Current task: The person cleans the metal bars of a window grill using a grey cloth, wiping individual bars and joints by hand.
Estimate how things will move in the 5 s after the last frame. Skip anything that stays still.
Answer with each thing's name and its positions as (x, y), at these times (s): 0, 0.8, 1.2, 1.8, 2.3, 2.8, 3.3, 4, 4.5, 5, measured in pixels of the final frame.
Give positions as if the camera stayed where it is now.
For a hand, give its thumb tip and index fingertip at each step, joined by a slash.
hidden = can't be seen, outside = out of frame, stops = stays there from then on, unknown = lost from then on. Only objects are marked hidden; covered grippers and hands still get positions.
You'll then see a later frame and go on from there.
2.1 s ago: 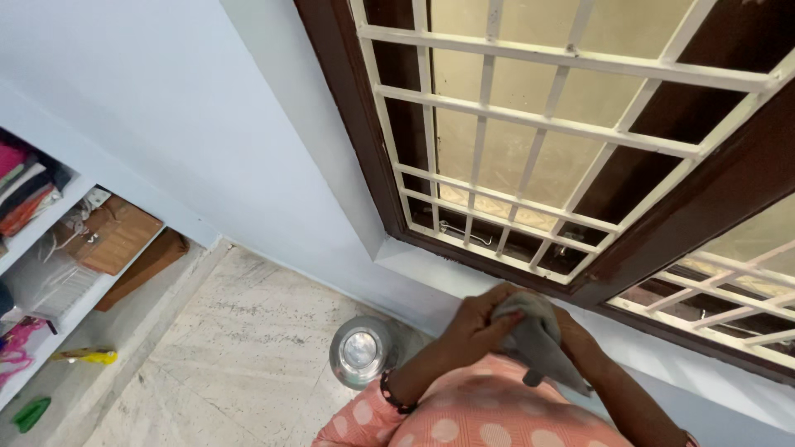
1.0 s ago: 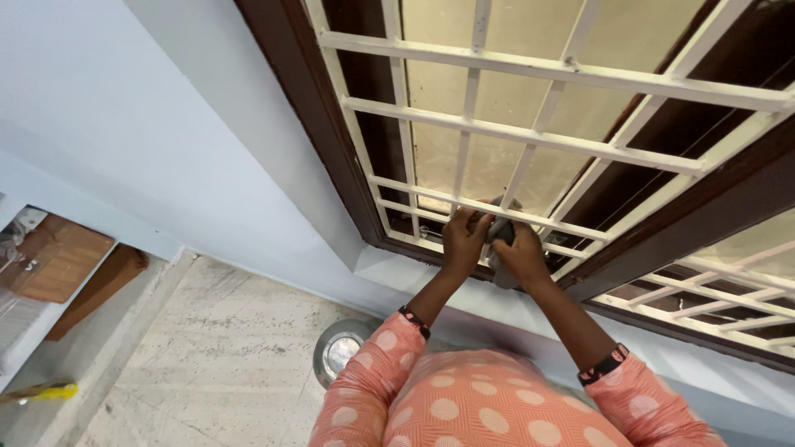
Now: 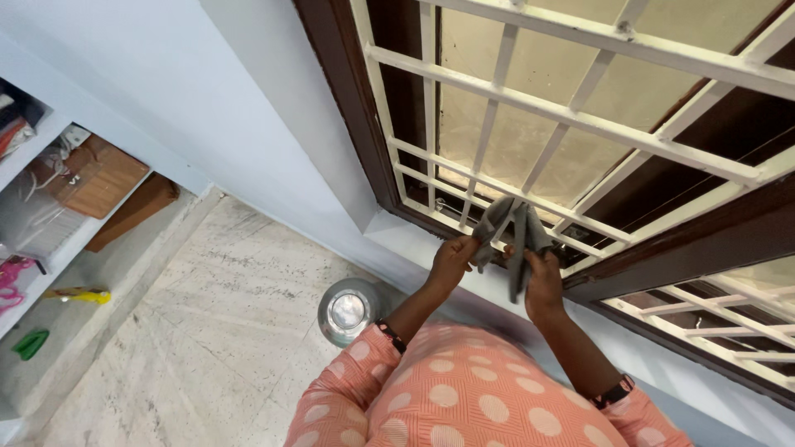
grey cloth: (512, 223) (531, 229) (518, 229) (527, 237) (493, 265) (501, 271) (472, 209) (464, 202) (471, 213) (438, 195)
left hand: (473, 239)/(483, 242) (513, 216)/(512, 232) (504, 237)/(500, 243) (512, 225)/(512, 220) (506, 325)/(497, 335) (451, 235)/(454, 248) (453, 173)/(456, 155) (452, 192)/(447, 181) (449, 239)/(449, 220) (435, 217)/(421, 205)
right hand: (527, 250)/(514, 247) (533, 273)/(523, 276) (510, 271)/(512, 274) (526, 298)/(541, 307) (511, 245)/(524, 217) (515, 272)/(513, 243) (478, 208)/(492, 154) (456, 239)/(484, 198) (465, 253)/(463, 245) (483, 223)/(485, 192)

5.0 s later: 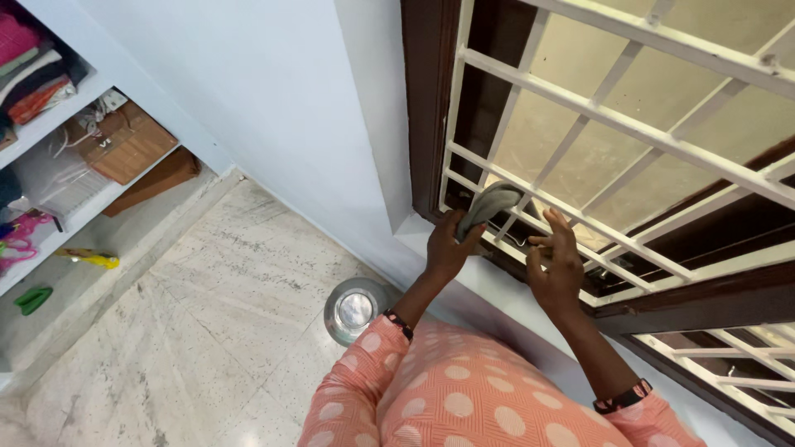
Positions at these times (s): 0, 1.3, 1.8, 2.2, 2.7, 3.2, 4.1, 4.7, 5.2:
grey cloth: (488, 206) (535, 208) (529, 226) (518, 225) (537, 228) (534, 227) (482, 196) (488, 186) (464, 180)
left hand: (483, 228)/(467, 214) (510, 202)/(516, 183) (503, 244)/(501, 222) (501, 249)/(496, 248) (524, 215)/(521, 210) (501, 238)/(496, 222) (476, 174)/(481, 165) (479, 168)/(480, 157) (458, 189)/(452, 180)
right hand: (539, 243)/(547, 211) (537, 236)/(548, 222) (528, 258)/(527, 259) (526, 236)/(529, 243) (531, 274)/(532, 268) (540, 260)/(540, 262) (481, 208)/(487, 192) (484, 195)/(491, 179) (466, 210)/(487, 178)

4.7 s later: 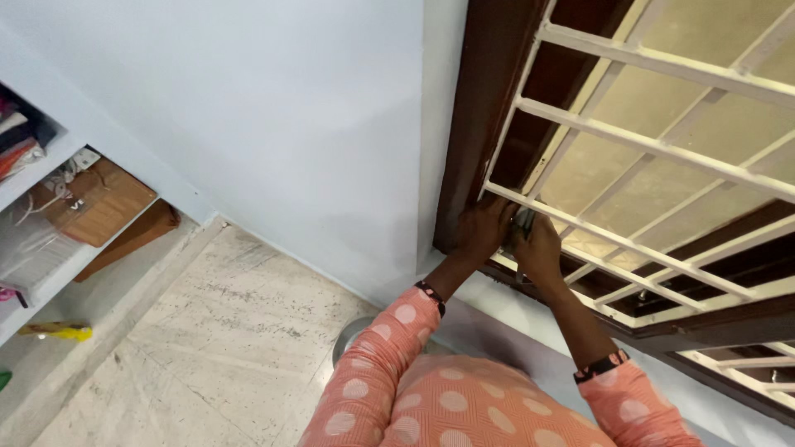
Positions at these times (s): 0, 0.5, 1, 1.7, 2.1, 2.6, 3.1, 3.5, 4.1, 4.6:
grey cloth: (522, 223) (504, 220) (482, 207) (532, 232) (641, 278) (734, 312) (608, 273) (527, 261) (511, 259) (542, 280)
left hand: (515, 206)/(514, 195) (498, 230)/(491, 221) (456, 223)/(454, 212) (537, 262)/(534, 249) (640, 313)/(642, 296) (720, 346)/(726, 327) (558, 273)/(569, 259) (498, 239)/(488, 227) (492, 258)/(494, 250) (532, 273)/(517, 265)
right hand: (516, 232)/(521, 215) (506, 250)/(529, 217) (493, 242)/(492, 224) (540, 280)/(546, 255) (664, 315)/(669, 314) (758, 365)/(761, 339) (608, 297)/(600, 281) (538, 287)/(537, 272) (507, 280)/(501, 273) (551, 293)/(549, 285)

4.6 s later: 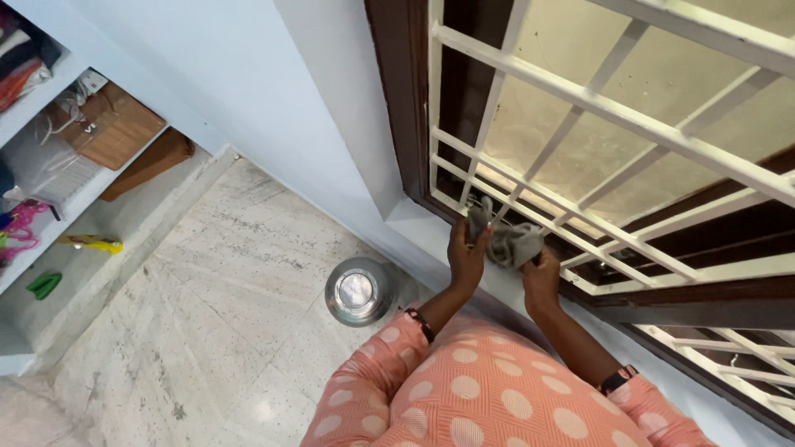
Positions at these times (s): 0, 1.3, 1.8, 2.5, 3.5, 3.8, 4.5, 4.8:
grey cloth: (507, 240) (577, 253) (536, 247) (565, 300) (640, 335) (623, 331) (603, 291) (571, 284)
left hand: (494, 231)/(482, 222) (569, 264)/(561, 242) (537, 268)/(526, 261) (645, 378)/(663, 346) (604, 336)/(617, 320) (578, 322)/(586, 311) (583, 283)/(579, 264) (562, 283)/(564, 264)
right hand: (517, 253)/(516, 246) (555, 285)/(565, 251) (519, 278)/(523, 259) (564, 315)/(564, 293) (600, 346)/(636, 315) (595, 331)/(631, 315) (581, 309)/(604, 288) (551, 310)/(562, 290)

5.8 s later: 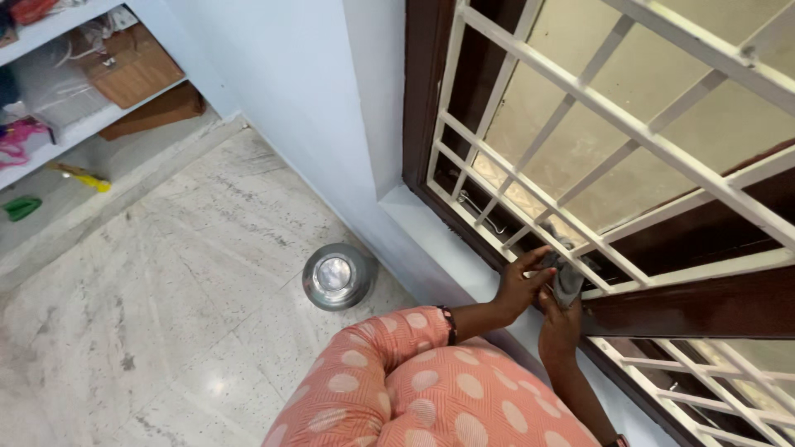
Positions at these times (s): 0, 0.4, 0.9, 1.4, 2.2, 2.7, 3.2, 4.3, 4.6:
grey cloth: (564, 273) (547, 280) (506, 269) (402, 111) (423, 149) (414, 194) (418, 200) (542, 315) (621, 333)
left hand: (550, 269)/(550, 249) (545, 281)/(546, 259) (499, 271)/(488, 265) (403, 122)/(388, 117) (410, 156)/(415, 142) (403, 199)/(409, 188) (415, 210)/(416, 195) (530, 318)/(538, 305) (595, 325)/(603, 304)
right hand: (543, 294)/(552, 276) (528, 310)/(549, 278) (515, 296)/(524, 274) (426, 193)/(421, 162) (417, 178)/(420, 158) (415, 211)/(414, 196) (423, 217)/(419, 203) (544, 329)/(546, 322) (635, 356)/(640, 352)

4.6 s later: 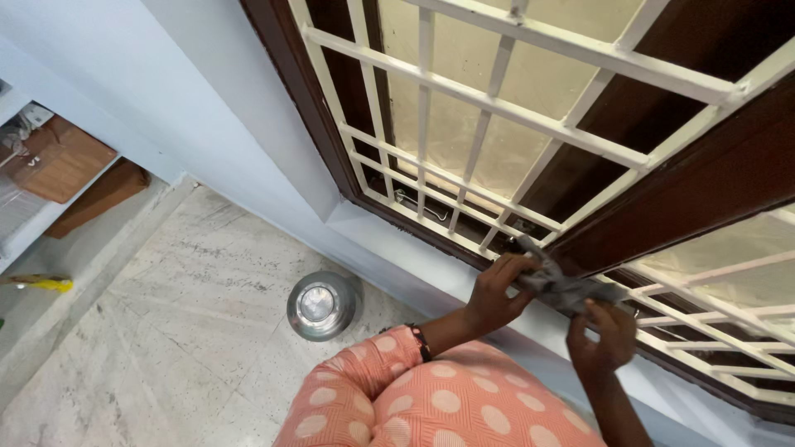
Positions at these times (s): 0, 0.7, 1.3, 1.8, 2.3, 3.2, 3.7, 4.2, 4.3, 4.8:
grey cloth: (565, 287) (641, 233) (549, 275) (540, 304) (543, 310) (645, 257) (537, 289) (652, 229) (739, 182) (598, 91)
left hand: (538, 286)/(538, 264) (589, 259)/(610, 222) (535, 299)/(540, 273) (538, 335)/(529, 299) (539, 347)/(529, 310) (621, 296)/(640, 271) (532, 285)/(551, 276) (627, 261)/(655, 233) (689, 226)/(738, 187) (526, 88)/(548, 53)
right hand: (588, 305)/(589, 300) (607, 246)/(646, 236) (555, 292)/(557, 283) (548, 328)/(544, 309) (546, 338)/(541, 317) (601, 272)/(622, 246) (533, 315)/(549, 300) (629, 255)/(686, 247) (687, 228)/(778, 207) (562, 116)/(571, 79)

